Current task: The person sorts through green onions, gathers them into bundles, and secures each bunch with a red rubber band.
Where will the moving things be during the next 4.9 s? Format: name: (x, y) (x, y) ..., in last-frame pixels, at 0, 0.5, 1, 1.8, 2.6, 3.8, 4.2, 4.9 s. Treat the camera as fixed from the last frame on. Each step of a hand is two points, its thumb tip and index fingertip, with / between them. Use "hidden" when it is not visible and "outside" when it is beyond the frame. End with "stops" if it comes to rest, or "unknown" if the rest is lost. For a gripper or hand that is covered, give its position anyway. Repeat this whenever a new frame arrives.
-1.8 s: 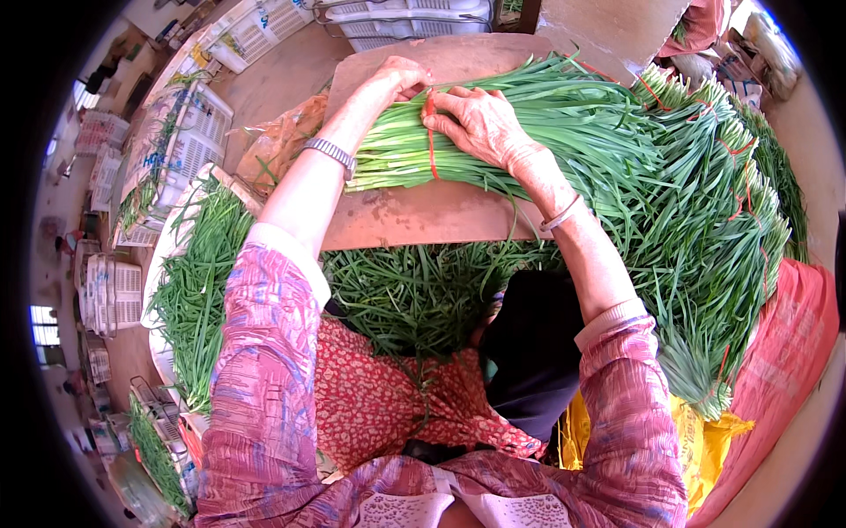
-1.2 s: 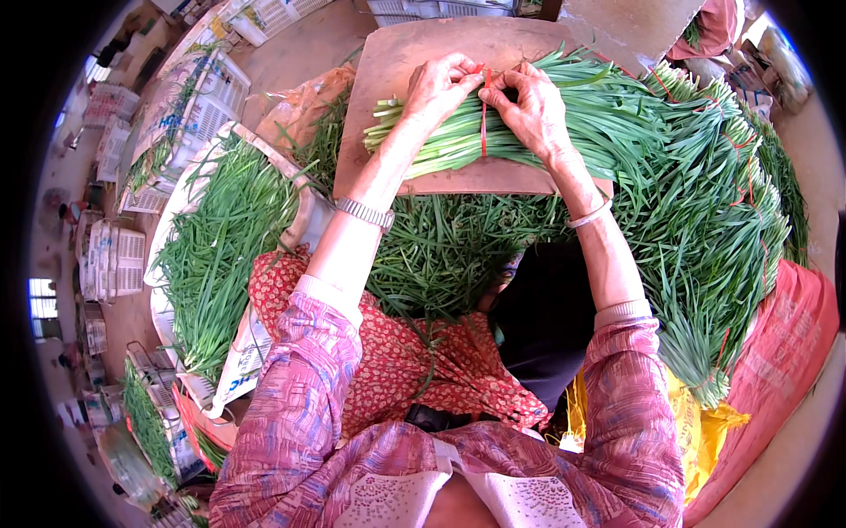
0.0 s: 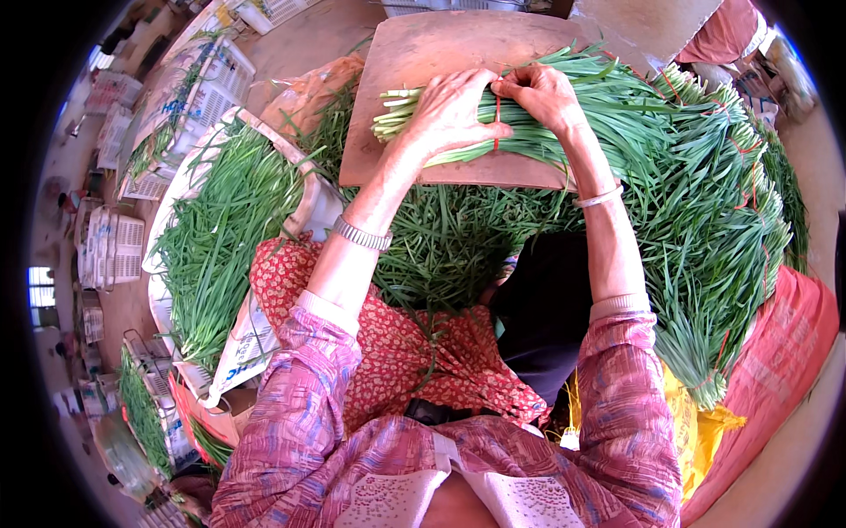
thick tied bundle of green onions: (526, 119) (521, 112) (528, 86) (506, 117) (516, 123) (450, 37) (425, 31) (457, 33)
red tie band: (497, 112) (496, 108) (496, 71) (491, 56) (512, 52) (460, 82) (452, 77) (470, 70)
left hand: (507, 124)/(497, 79) (503, 136)/(485, 80) (462, 112)/(476, 70) (485, 64)/(477, 80) (452, 87)/(438, 70) (414, 46)/(407, 14) (323, 88)/(357, 70) (484, 29)/outside
right hand: (491, 89)/(499, 87) (495, 74)/(503, 73) (516, 8)/(515, 11) (497, 37)/(497, 33) (506, 54)/(500, 60) (494, 47)/(485, 60) (484, 40)/(470, 50) (508, 47)/(488, 52)

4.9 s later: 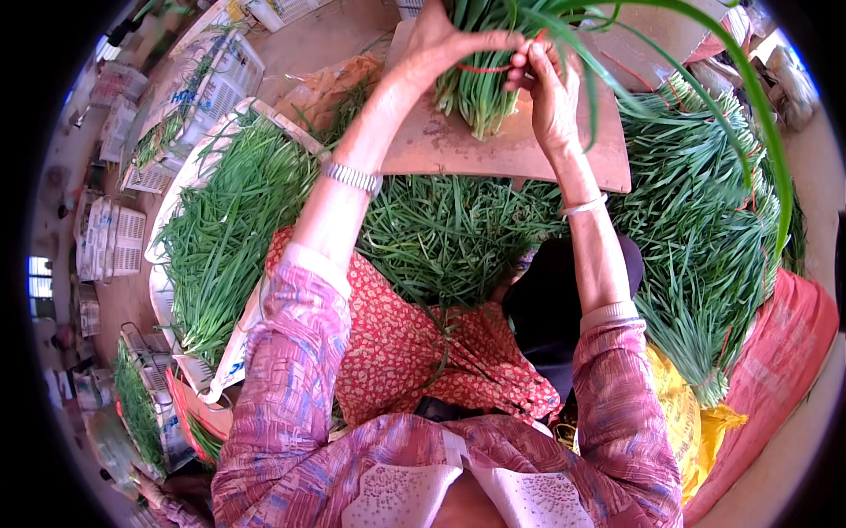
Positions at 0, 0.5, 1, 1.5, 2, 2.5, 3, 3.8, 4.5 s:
thick tied bundle of green onions: (492, 33) (555, 122) (544, 117) (557, 103) (549, 104) (653, 103) (735, 324) (678, 336) (670, 342)
red tie band: (500, 69) (529, 113) (493, 98) (472, 53) (464, 109) (532, 15) hidden hidden (705, 389)
left hand: (521, 31)/outside (557, 101)/(535, 59) (475, 158)/(473, 92) (488, 144)/(480, 95) (482, 124)/(468, 86) outside (781, 280)/(813, 317) (584, 201)/(606, 173) (476, 245)/(484, 227)
right hand: (537, 50)/(517, 53) (545, 85)/(530, 87) (491, 52)/(481, 58) (477, 42)/(465, 51) (468, 150)/(470, 154) (587, 78)/(678, 34) (768, 325)/(761, 306) (715, 368)/(721, 377) (564, 255)/(565, 258)

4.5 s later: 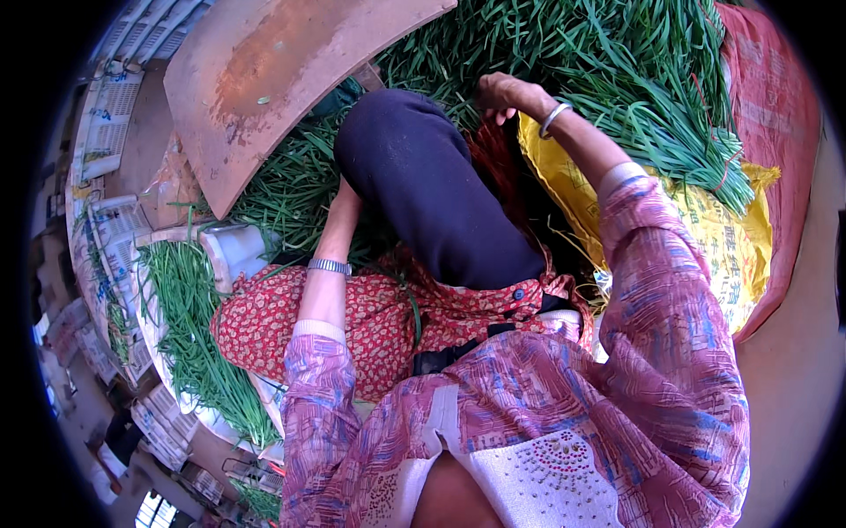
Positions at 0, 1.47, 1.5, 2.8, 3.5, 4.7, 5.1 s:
red tie band: hidden (307, 35) (301, 28) (247, 66) stops
small bunch of green onions: hidden hidden hidden (237, 378) (237, 383) (93, 363) (128, 356)
left hand: (384, 166)/(380, 144) (306, 249)/(297, 233) (279, 271)/(271, 256) (271, 459)/(272, 460) (270, 456)/(270, 455) (211, 475)/(205, 468) (80, 395)/(81, 250)
right hand: (477, 110)/(482, 111) outside outside (267, 410)/(240, 411) (266, 415)/(246, 421) unknown

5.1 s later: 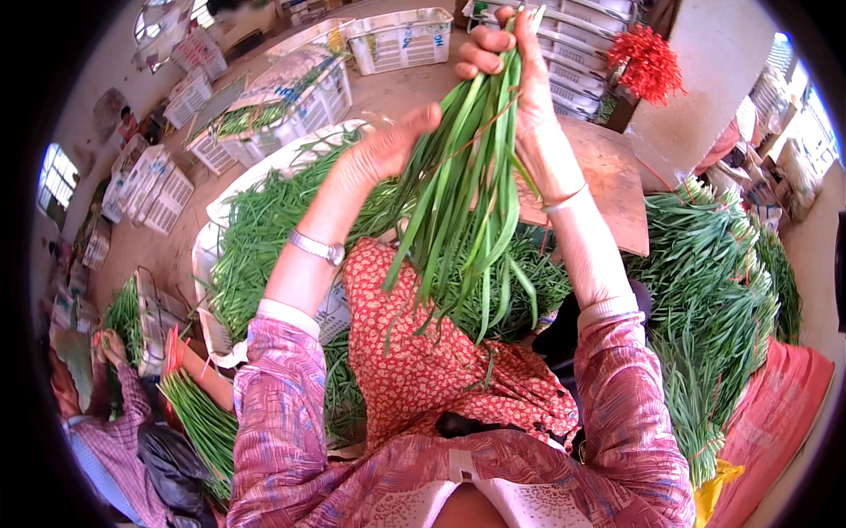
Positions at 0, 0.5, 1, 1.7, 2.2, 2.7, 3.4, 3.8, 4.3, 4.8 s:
red tie band: (558, 183) (558, 183) (558, 183) (558, 183) (558, 183) (558, 183) (558, 183) (558, 183) (558, 183) (502, 171)
small bunch of green onions: (469, 172) (477, 199) (422, 171) (374, 163) (352, 153) (363, 158) (398, 88) (411, 115) (365, 111) (395, 143)
left hand: (435, 106)/(477, 111) (484, 223)/(494, 193) (444, 185)/(448, 162) (376, 188)/(380, 175) (330, 166)/(369, 125) (345, 165)/(393, 126) (388, 104)/(397, 73) (373, 130)/(419, 96) (381, 133)/(377, 124) (412, 163)/(406, 154)
right hand: (533, 16)/(505, 17) (574, 85)/(506, 86) (509, 119)/(500, 121) (506, 142)/(514, 129) (508, 177)/(510, 178) (469, 151)/(463, 171) (504, 275)/(502, 269) (563, 119)/(571, 120) (526, 206)/(529, 200) (482, 130)/(484, 124)

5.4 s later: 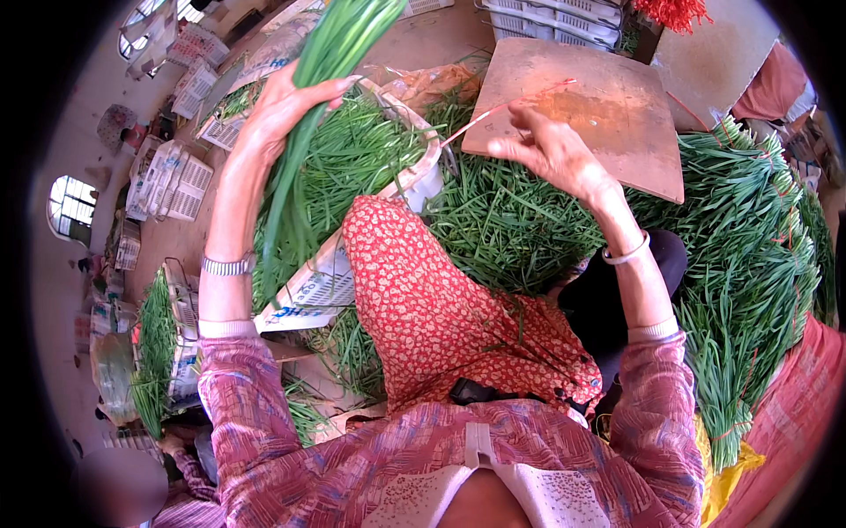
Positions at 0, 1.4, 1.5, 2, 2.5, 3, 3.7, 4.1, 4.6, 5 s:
small bunch of green onions: (317, 86) (524, 88) (531, 89) (504, 85) stops
large loose bunch of green onions: hidden hidden hidden (359, 190) (364, 190) (340, 177) (312, 158) (300, 166) (308, 161) (392, 149)
left hand: (350, 85)/(342, 77) (426, 134)/(414, 103) (397, 173)/(388, 143) (392, 189)/(399, 157) (403, 181)/(399, 167) (356, 172)/(354, 152) (335, 172)/(309, 145) (324, 181)/(306, 155) (339, 200)/(292, 162) (309, 248)/(305, 239)
right hand: (494, 151)/(516, 112) (565, 100)/(574, 70) (572, 102)/(580, 77) (607, 79)/(611, 80) (458, 146)/(457, 141) (404, 148)/(427, 118) (305, 158)/(327, 122) (294, 171)/(319, 113) (294, 126)/(296, 114) unknown

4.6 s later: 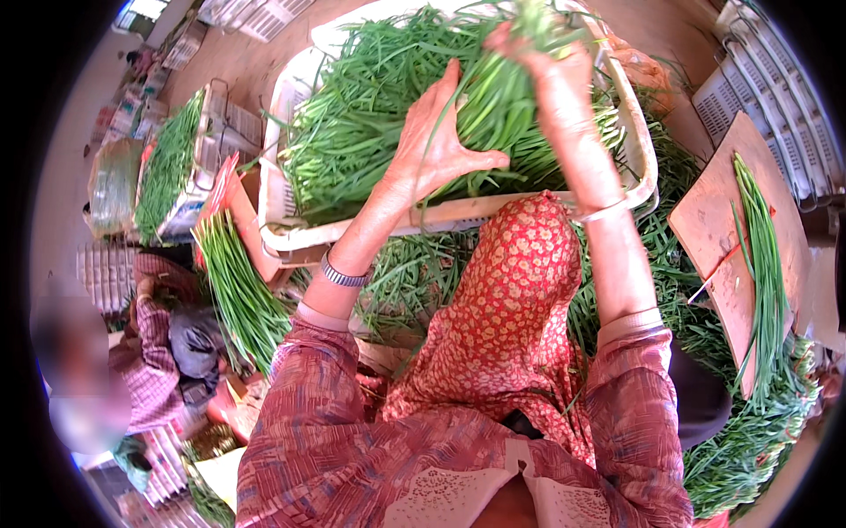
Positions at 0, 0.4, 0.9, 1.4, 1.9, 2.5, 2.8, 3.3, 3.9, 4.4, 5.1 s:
large loose bunch of green onions: (496, 92) (641, 200) (745, 349) (760, 386) (690, 353) (616, 281) (602, 277) (680, 261) (569, 253) (511, 238) (519, 218)
left hand: (497, 161)/(457, 66) (410, 178)/(407, 161) (433, 168)/(462, 135) (713, 428)/(776, 196) (647, 376)/(667, 340) (593, 258)/(622, 254) (615, 318)/(622, 289) (624, 349)/(646, 294) (467, 376)/(498, 282) (431, 335)/(462, 268) (474, 265)/(470, 192)

